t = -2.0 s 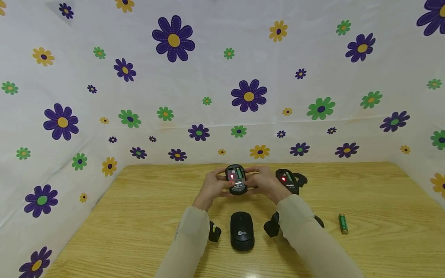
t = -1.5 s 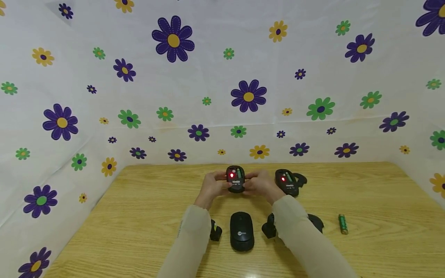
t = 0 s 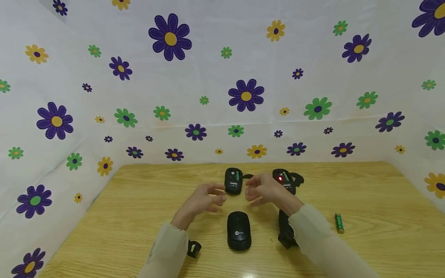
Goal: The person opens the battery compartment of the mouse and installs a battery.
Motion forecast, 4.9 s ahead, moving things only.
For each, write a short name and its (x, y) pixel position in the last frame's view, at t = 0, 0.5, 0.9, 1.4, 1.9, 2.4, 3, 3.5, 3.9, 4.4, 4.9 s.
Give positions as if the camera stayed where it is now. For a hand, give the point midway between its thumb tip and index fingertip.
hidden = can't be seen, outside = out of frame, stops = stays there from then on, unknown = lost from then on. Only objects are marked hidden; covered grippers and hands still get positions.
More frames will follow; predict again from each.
black wireless mouse: (239, 231) (239, 231) (239, 231) (239, 231) (238, 231) (240, 226) (240, 221) (247, 213) (255, 213) (267, 213) (271, 217)
left hand: (227, 191) (224, 199) (225, 206) (227, 213) (230, 218) (233, 216) (236, 210) (241, 202) (248, 202) (260, 203) (263, 207)
right hand: (246, 188) (247, 196) (247, 205) (247, 214) (246, 216) (246, 216) (246, 206) (254, 199) (262, 200) (276, 201) (279, 203)

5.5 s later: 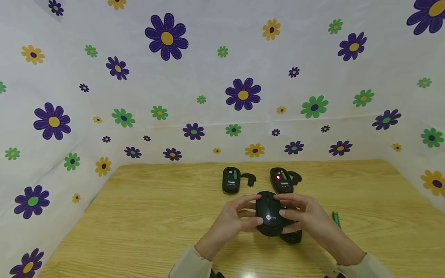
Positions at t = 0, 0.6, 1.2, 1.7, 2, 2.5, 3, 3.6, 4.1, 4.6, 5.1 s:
black wireless mouse: (269, 214) (273, 210) (270, 214) (270, 218) (270, 219) (271, 220) (270, 221) (267, 219) (263, 223) (256, 222) (248, 221)
black battery cover: hidden hidden (271, 197) (272, 200) (272, 201) (273, 201) (272, 202) (270, 199) (270, 192) (272, 188) (268, 195)
left hand: (262, 205) (263, 206) (264, 201) (268, 206) (269, 207) (268, 208) (269, 209) (266, 208) (262, 210) (255, 210) (247, 209)
right hand: (276, 201) (275, 206) (271, 200) (269, 199) (269, 200) (269, 201) (267, 202) (266, 201) (267, 189) (272, 184) (267, 191)

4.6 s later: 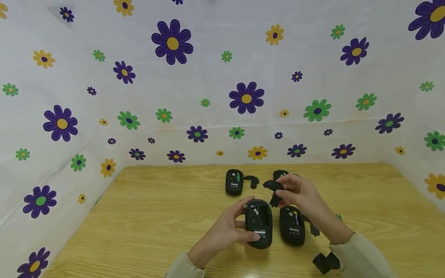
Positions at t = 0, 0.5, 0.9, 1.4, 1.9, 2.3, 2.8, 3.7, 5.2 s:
black wireless mouse: (259, 224) (251, 223) (245, 221) (241, 219) (240, 220) (240, 220) (242, 219) (236, 216) (235, 217)
black battery cover: (275, 190) (271, 197) (266, 202) (264, 206) (262, 213) stops
left hand: (258, 213) (250, 211) (244, 209) (240, 208) (239, 208) (239, 208) (239, 208) (235, 205) (234, 205)
right hand: (275, 186) (270, 193) (266, 199) (263, 203) (266, 198) (278, 194) (293, 194) (320, 198) unknown

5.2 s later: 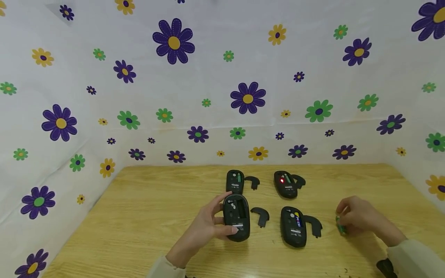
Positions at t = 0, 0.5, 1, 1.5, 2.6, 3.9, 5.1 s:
black wireless mouse: (236, 218) (241, 218) (244, 220) (246, 220) (255, 217) stops
green battery: hidden (338, 221) (331, 211) (322, 205) (295, 194) (270, 201) (261, 210)
left hand: (235, 206) (240, 207) (243, 208) (244, 208) (252, 205) stops

